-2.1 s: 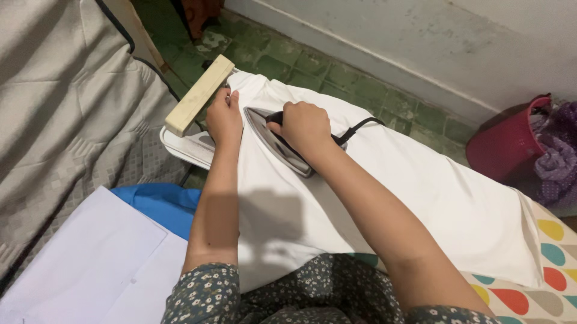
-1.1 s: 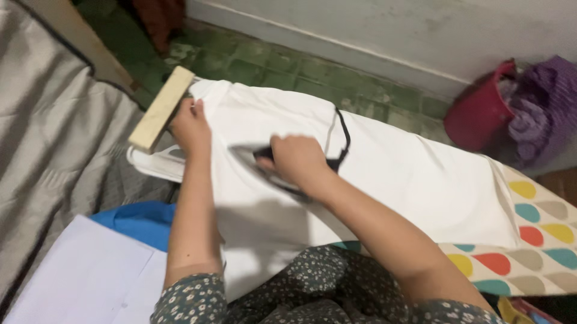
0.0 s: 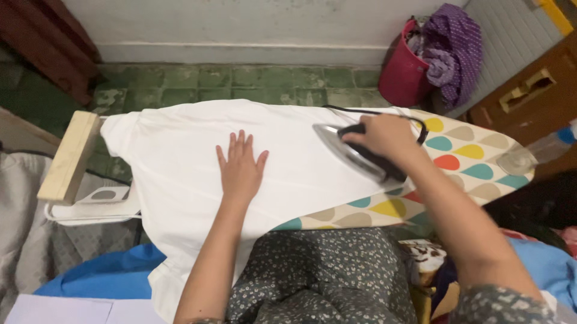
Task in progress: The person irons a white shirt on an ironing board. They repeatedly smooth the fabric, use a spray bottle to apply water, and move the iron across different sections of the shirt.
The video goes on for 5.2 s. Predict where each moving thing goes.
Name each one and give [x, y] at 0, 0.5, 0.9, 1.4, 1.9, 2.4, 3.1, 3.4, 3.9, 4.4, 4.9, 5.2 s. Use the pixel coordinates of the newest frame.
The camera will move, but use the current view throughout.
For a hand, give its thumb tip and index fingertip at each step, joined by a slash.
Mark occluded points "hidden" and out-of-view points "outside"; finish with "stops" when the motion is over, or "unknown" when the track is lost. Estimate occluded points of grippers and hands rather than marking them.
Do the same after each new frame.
black and silver iron: [365, 151] [518, 52] [502, 108] [522, 145] [523, 155] [478, 153] [451, 151] stops
white shirt: [257, 162] [257, 162] [257, 162] [257, 162] [257, 162] [257, 162] [257, 162] [257, 162] [215, 102] [271, 153] [284, 180] [286, 179]
left hand: [266, 153]/[249, 137] [263, 153]/[248, 138] [262, 152]/[247, 136] [262, 151]/[247, 135] [261, 150]/[248, 135] [257, 150]/[250, 141] [191, 202]/[160, 196] [182, 222]/[142, 223] [94, 95]/[98, 90] [48, 262]/[36, 229] [136, 271]/[151, 278] [175, 233]/[173, 222]
right hand: [343, 140]/[366, 131] [506, 56]/[530, 57] [504, 111]/[509, 115] [524, 152]/[528, 149] [528, 161]/[534, 160] [469, 136]/[483, 130] [416, 171]/[436, 170] [416, 166]/[427, 168] [415, 27]/[401, 30] [551, 173]/[535, 156] [439, 185]/[449, 182] [362, 165]/[370, 150]

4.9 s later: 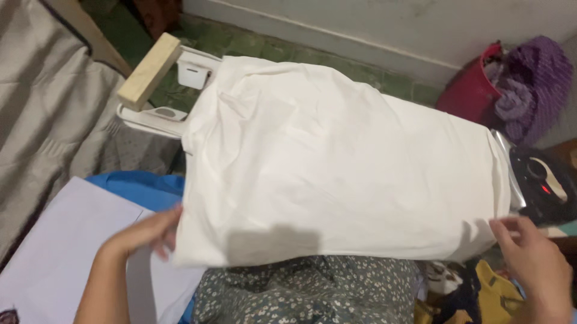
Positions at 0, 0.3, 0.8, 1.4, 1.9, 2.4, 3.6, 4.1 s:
white shirt: [334, 171] [335, 170] [324, 175] [326, 168] [334, 167] [323, 162] [322, 157] [318, 156]
left hand: [179, 205]/[186, 218] [218, 185]/[217, 176] [144, 258]/[140, 267] [205, 100]/[193, 109] [206, 99]/[199, 103] [165, 74]/[160, 72] [195, 103]/[210, 97] [201, 105]/[191, 104]
right hand: [492, 226]/[502, 228] [420, 179]/[432, 169] [401, 175]/[411, 160] [449, 217]/[460, 212] [501, 231]/[512, 236] [511, 230]/[517, 239] [353, 155]/[360, 156] [359, 163]/[374, 166]

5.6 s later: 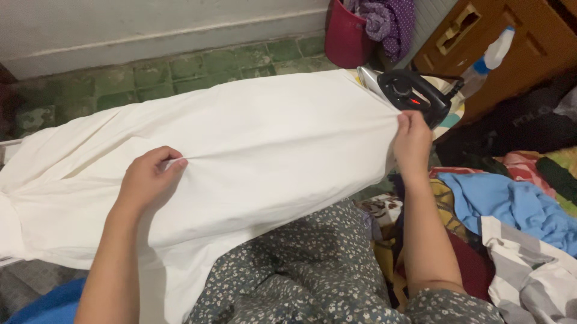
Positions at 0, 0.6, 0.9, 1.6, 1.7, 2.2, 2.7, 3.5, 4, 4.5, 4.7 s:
black and silver iron: [406, 95] [406, 95] [402, 94] [312, 126] [316, 128] [373, 103] [370, 92] [381, 97] [368, 117] [372, 118] [372, 118]
left hand: [184, 163]/[179, 162] [188, 165]/[171, 167] [171, 168]/[149, 173] [130, 161]/[113, 161] [176, 162]/[161, 156] [283, 135]/[275, 122] [285, 120]/[281, 101] stops
right hand: [400, 115]/[401, 113] [398, 112]/[402, 107] [398, 77]/[417, 71] [301, 125]/[319, 101] [303, 130]/[321, 107] [355, 90]/[382, 80] [355, 74]/[382, 67] [365, 83]/[392, 73] [350, 106]/[377, 96] [347, 80]/[344, 80] [348, 78]/[347, 78]

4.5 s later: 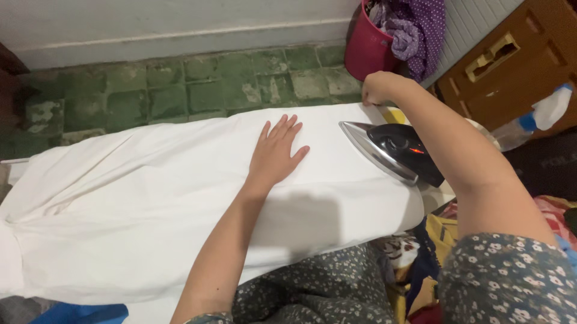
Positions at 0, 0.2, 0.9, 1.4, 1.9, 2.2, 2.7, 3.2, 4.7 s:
black and silver iron: [397, 153] [397, 153] [397, 153] [397, 153] [386, 147] [386, 129] [390, 154] [395, 130] [393, 148]
right hand: [371, 105]/[368, 103] [373, 101]/[371, 101] [357, 89]/[361, 86] [362, 91]/[359, 88] [372, 132]/[403, 124] [373, 114]/[406, 104] [380, 136]/[413, 129] [383, 111]/[416, 108] [379, 133]/[409, 126]

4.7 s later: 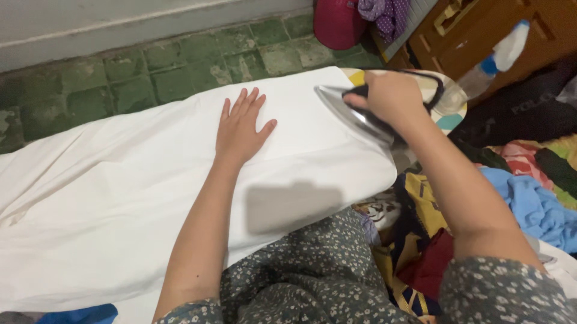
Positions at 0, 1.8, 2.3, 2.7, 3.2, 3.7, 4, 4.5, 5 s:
black and silver iron: [363, 114] [267, 6] [290, 129] [221, 156] [133, 168] [225, 147] [143, 177] [116, 182] [55, 187]
white shirt: [194, 189] [194, 189] [194, 189] [182, 185] [177, 193] [163, 200] [178, 193] stops
left hand: [274, 123]/[262, 97] [101, 184]/[102, 183] [57, 196]/[61, 202] outside outside outside outside outside outside
right hand: [346, 100]/[375, 89] [238, 18]/outside [280, 133]/[291, 105] [213, 165]/[228, 133] [112, 180]/[133, 146] [210, 148]/[230, 120] [129, 182]/[143, 151] [96, 197]/[108, 165] [34, 194]/[54, 164]

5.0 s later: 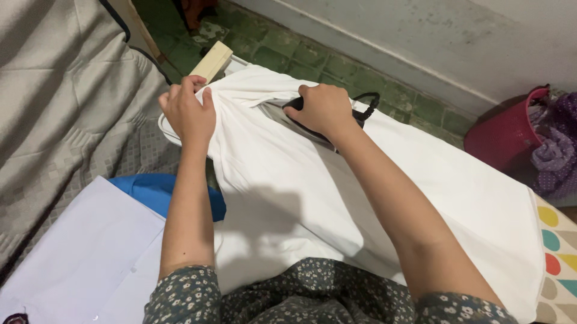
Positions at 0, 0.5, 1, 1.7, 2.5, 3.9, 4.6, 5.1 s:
black and silver iron: [307, 121] [309, 122] [378, 159] [437, 190] [517, 227] [415, 169] [391, 184] [491, 219]
left hand: [209, 90]/[204, 84] [211, 88]/[206, 82] [214, 89]/[210, 85] [212, 93]/[209, 85] [372, 195]/[374, 193] [368, 197]/[366, 196] stops
right hand: [287, 114]/[307, 105] [283, 124]/[299, 110] [358, 155]/[380, 147] [423, 180]/[446, 176] [500, 210]/[525, 202] [392, 161]/[413, 152] [376, 179]/[393, 164] [474, 215]/[496, 204]

